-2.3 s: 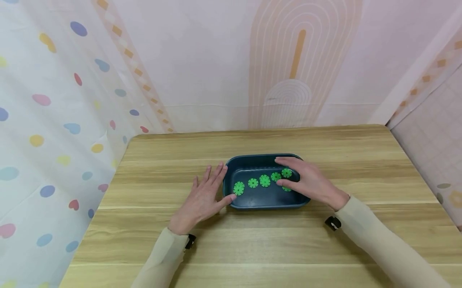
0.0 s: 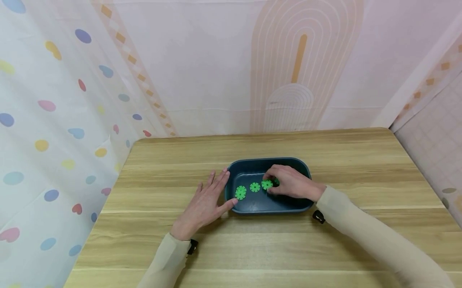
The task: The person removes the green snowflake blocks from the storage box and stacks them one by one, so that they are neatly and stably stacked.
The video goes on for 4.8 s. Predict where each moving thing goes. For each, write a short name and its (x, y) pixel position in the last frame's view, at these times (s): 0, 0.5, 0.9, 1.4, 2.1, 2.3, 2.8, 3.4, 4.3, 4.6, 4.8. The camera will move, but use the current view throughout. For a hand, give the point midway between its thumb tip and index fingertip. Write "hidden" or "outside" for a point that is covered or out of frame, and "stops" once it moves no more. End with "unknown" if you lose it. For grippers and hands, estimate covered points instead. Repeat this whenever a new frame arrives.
green snowflake block: (267, 185) (271, 181) (280, 180) (299, 178) (322, 177) (325, 179) (328, 180) (329, 183) stops
right hand: (255, 185) (258, 181) (267, 182) (285, 178) (307, 177) (310, 179) (314, 180) (314, 182) (314, 183) (314, 176) (309, 172)

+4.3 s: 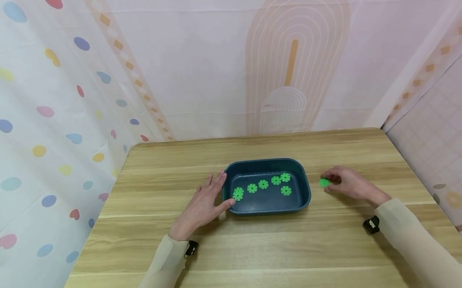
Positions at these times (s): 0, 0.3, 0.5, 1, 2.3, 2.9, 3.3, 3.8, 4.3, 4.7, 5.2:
green snowflake block: (238, 193) (238, 193) (238, 193) (238, 193) (238, 193) (238, 194) (238, 195) (240, 196) (240, 194) (241, 187) (243, 177)
right hand: (310, 182) (309, 175) (305, 171) (275, 171) (229, 185) (227, 195) (226, 197) (228, 197) (228, 196) (229, 188) (231, 178)

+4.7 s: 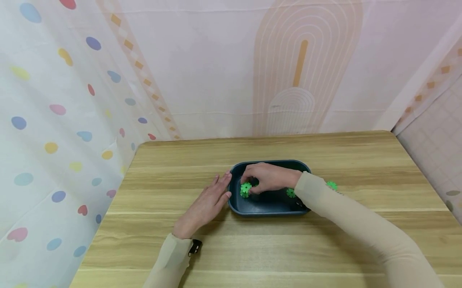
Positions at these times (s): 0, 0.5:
green snowflake block: (246, 188) (249, 177)
right hand: (234, 188) (237, 179)

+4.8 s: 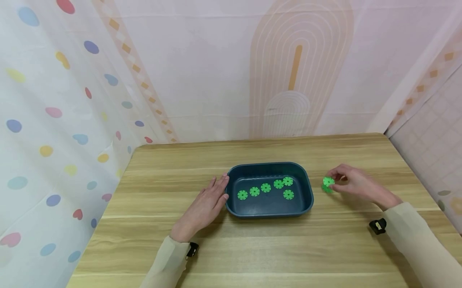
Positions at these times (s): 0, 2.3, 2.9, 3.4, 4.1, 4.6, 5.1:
right hand: (317, 182) (314, 187) (314, 187) (315, 178) (297, 170) (276, 172) (255, 175)

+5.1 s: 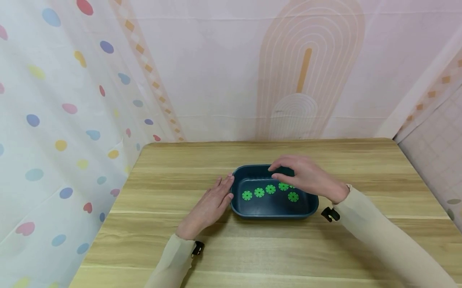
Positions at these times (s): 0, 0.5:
right hand: (260, 175) (245, 177)

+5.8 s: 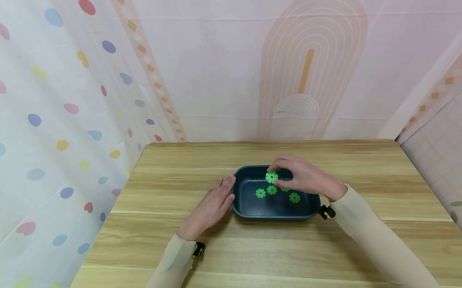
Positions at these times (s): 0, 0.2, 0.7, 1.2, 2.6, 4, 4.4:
green snowflake block: (271, 177) (276, 176) (289, 175) (300, 176) (331, 182) (335, 192) (335, 191)
right hand: (260, 178) (266, 178) (278, 177) (288, 178) (318, 183) (324, 191) (323, 191)

